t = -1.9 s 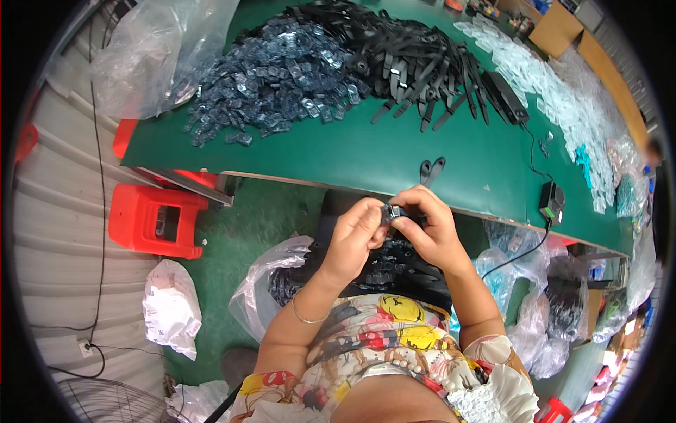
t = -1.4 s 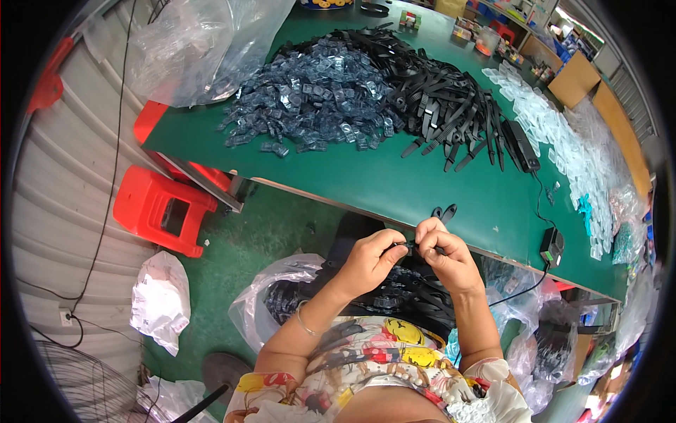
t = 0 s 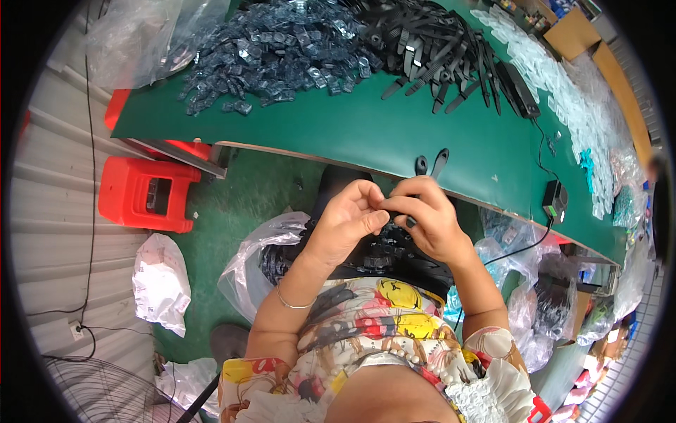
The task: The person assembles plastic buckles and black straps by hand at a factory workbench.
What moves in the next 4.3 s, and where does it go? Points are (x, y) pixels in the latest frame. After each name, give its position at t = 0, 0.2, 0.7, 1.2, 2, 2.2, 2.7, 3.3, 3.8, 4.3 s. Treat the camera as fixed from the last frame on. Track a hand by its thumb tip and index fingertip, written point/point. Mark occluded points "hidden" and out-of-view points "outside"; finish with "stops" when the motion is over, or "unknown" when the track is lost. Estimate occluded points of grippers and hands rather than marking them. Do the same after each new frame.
translucent blue plastic buckle: (380, 208) (373, 214) (372, 258) (389, 233) (377, 228) (378, 232) (350, 211) (366, 221) (364, 230) (374, 231)
pair of black straps: (429, 174) (424, 185) (402, 258) (405, 241) (396, 225) (400, 229) (393, 222) (379, 224) (376, 234) (383, 238)
left hand: (384, 213)/(377, 201) (386, 220)/(374, 205) (384, 269)/(381, 261) (390, 245)/(385, 247) (369, 225)/(375, 236) (371, 231)/(374, 237) (341, 211)/(350, 201) (353, 220)/(366, 230) (350, 229)/(369, 235) (369, 235)/(371, 238)
right hand: (403, 214)/(399, 202) (398, 212)/(403, 217) (400, 262)/(410, 272) (400, 251)/(406, 248) (381, 238)/(382, 218) (385, 239)/(387, 220) (380, 232)/(386, 212) (384, 215)/(373, 214) (387, 222)/(377, 221) (383, 226)/(380, 220)

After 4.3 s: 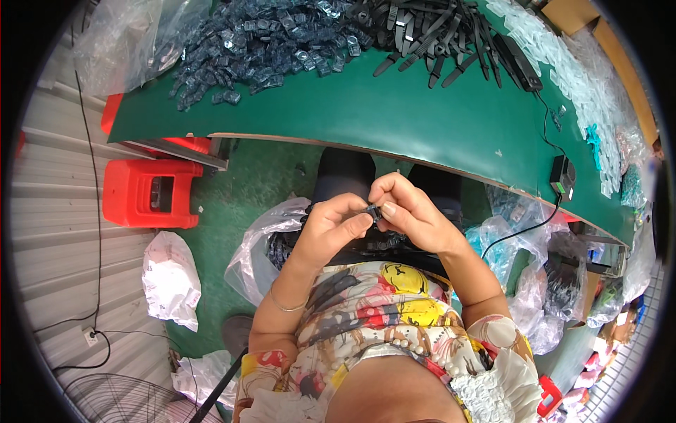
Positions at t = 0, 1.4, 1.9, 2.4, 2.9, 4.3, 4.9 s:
translucent blue plastic buckle: (373, 213) (364, 216) (366, 219) (369, 221) (368, 230) hidden hidden
pair of black straps: (487, 56) (487, 56) (487, 56) (487, 56) (487, 56) (484, 53) (447, 128)
left hand: (368, 217)/(370, 219) (360, 213)/(357, 215) (381, 237)/(375, 235) (366, 225)/(371, 234) (357, 223)/(367, 239) (354, 229)/(356, 211) (409, 165)/(412, 140)
right hand: (381, 207)/(378, 200) (367, 223)/(362, 207) (384, 226)/(391, 240) (375, 230)/(379, 216) (378, 235)/(372, 214) (483, 74)/(485, 66) (407, 178)/(411, 142)

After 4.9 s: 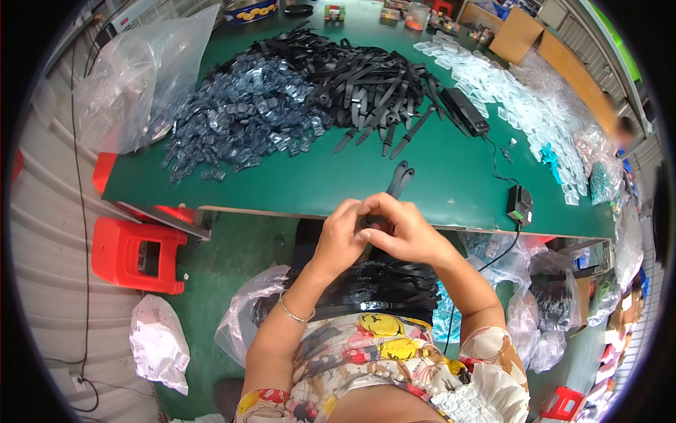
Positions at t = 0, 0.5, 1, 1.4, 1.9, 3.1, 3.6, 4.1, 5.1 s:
translucent blue plastic buckle: hidden hidden hidden (311, 157) (346, 220) (349, 244) (345, 242) (347, 248) (343, 253)
pair of black straps: (395, 190) (385, 192) (368, 194) (374, 197) (373, 202) (381, 219) (378, 223) (377, 227) (344, 248)
left hand: (370, 227)/(369, 205) (357, 215)/(358, 202) (313, 151)/(299, 142) (307, 162)/(302, 160) (337, 228)/(345, 211) (338, 239)/(352, 246) (347, 243)/(345, 240) (342, 246)/(348, 238) (336, 250)/(336, 245)
right hand: (366, 237)/(366, 207) (354, 201)/(346, 196) (369, 197)/(362, 193) (368, 205)/(365, 201) (367, 215)/(365, 204) (361, 246)/(360, 232) (374, 238)/(370, 246) (370, 236)/(360, 237) (351, 253)/(348, 244)

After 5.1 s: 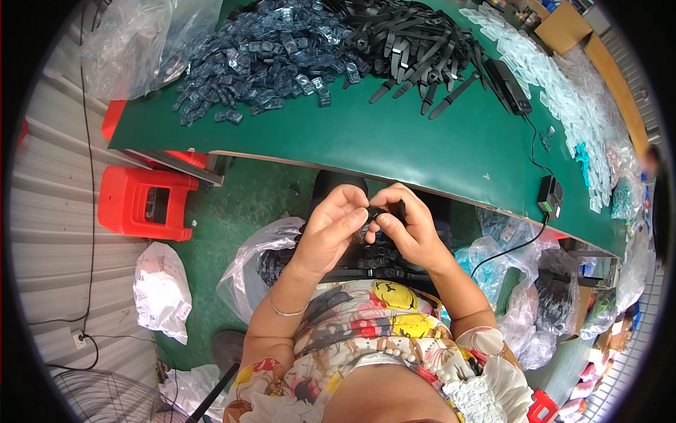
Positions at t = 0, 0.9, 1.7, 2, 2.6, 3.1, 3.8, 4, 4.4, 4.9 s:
translucent blue plastic buckle: (370, 215) (368, 214) (360, 224) (358, 227) (378, 245) (378, 248) (379, 227) (379, 227) (373, 232) (345, 197)
pair of black straps: (380, 214) (379, 212) (384, 225) (391, 229) (402, 237) (403, 240) (406, 224) (407, 224) (406, 225) (370, 226)
left hand: (363, 211)/(363, 205) (366, 214)/(363, 208) (378, 229)/(372, 213) (379, 228)/(375, 225) (371, 242)/(372, 254) (369, 241)/(372, 255) (371, 221)/(377, 236) (369, 218)/(373, 238) (362, 222)/(371, 242) (336, 199)/(345, 194)
right hand: (379, 216)/(376, 205) (377, 219)/(372, 204) (384, 219)/(386, 226) (384, 221)/(390, 227) (388, 238)/(396, 254) (400, 242)/(405, 257) (397, 221)/(399, 240) (397, 220)/(400, 239) (410, 220)/(407, 243) (374, 226)/(380, 237)

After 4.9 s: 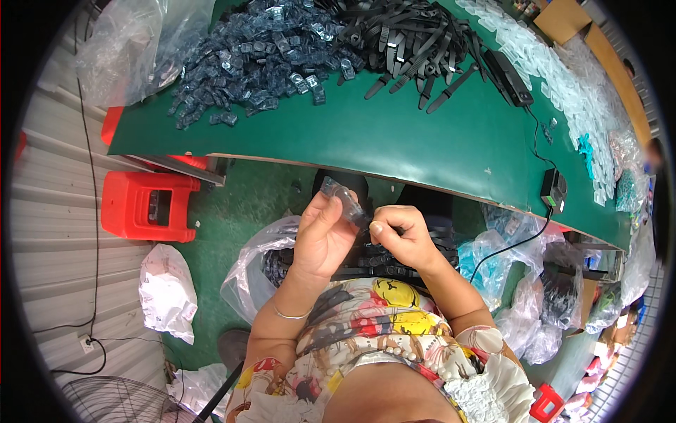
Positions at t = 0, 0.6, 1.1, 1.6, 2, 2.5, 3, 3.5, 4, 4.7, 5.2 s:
translucent blue plastic buckle: (341, 198) (366, 218) (349, 201) (358, 212) (356, 210) (355, 212) (368, 194) (395, 111) (431, 83) (439, 86) (429, 85)
pair of black straps: (369, 225) (382, 221) (376, 208) (372, 216) (381, 217) (378, 222) (385, 207) (424, 118) (440, 121) (439, 106) (432, 105)
left hand: (332, 200)/(341, 195) (378, 226)/(373, 218) (350, 206)/(355, 211) (343, 206)/(357, 226) (338, 202)/(353, 227) (336, 202)/(353, 226) (351, 185)/(367, 210) (380, 93)/(398, 121) (431, 67)/(436, 87) (432, 88)/(433, 94) (422, 75)/(426, 76)
right hand: (373, 226)/(378, 236) (373, 228)/(375, 217) (387, 213)/(381, 219) (380, 210)/(372, 217) (376, 215)/(378, 207) (373, 221)/(377, 213) (384, 203)/(388, 196) (413, 112)/(420, 103) (446, 81)/(440, 75) (472, 81)/(459, 86) (439, 90)/(433, 78)

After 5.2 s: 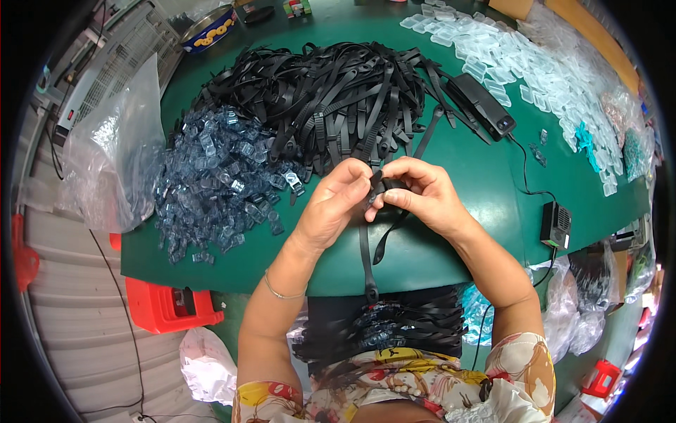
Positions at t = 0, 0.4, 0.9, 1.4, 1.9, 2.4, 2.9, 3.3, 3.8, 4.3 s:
translucent blue plastic buckle: (375, 192) (378, 199) (377, 202) (380, 194) (383, 199) (382, 230) (379, 203) (384, 194) (377, 210) (370, 233)
pair of black straps: (382, 218) (383, 219) (384, 218) (388, 210) (387, 230) (390, 243) (386, 224) (389, 215) (387, 215) (383, 234)
left hand: (364, 184)/(369, 181) (373, 193)/(377, 193) (370, 195)/(373, 194) (378, 193)/(369, 185) (386, 206)/(386, 216) (372, 223)/(382, 237) (379, 189)/(390, 205) (374, 187)/(381, 205) (374, 199)/(376, 201) (370, 225)/(366, 219)
right hand: (388, 194)/(379, 180) (389, 202)/(378, 185) (392, 202)/(378, 184) (389, 193)/(395, 180) (391, 194)/(397, 215) (407, 213)/(419, 232) (391, 209)/(384, 184) (396, 200)/(389, 179) (399, 188)/(389, 188) (409, 184)/(399, 179)

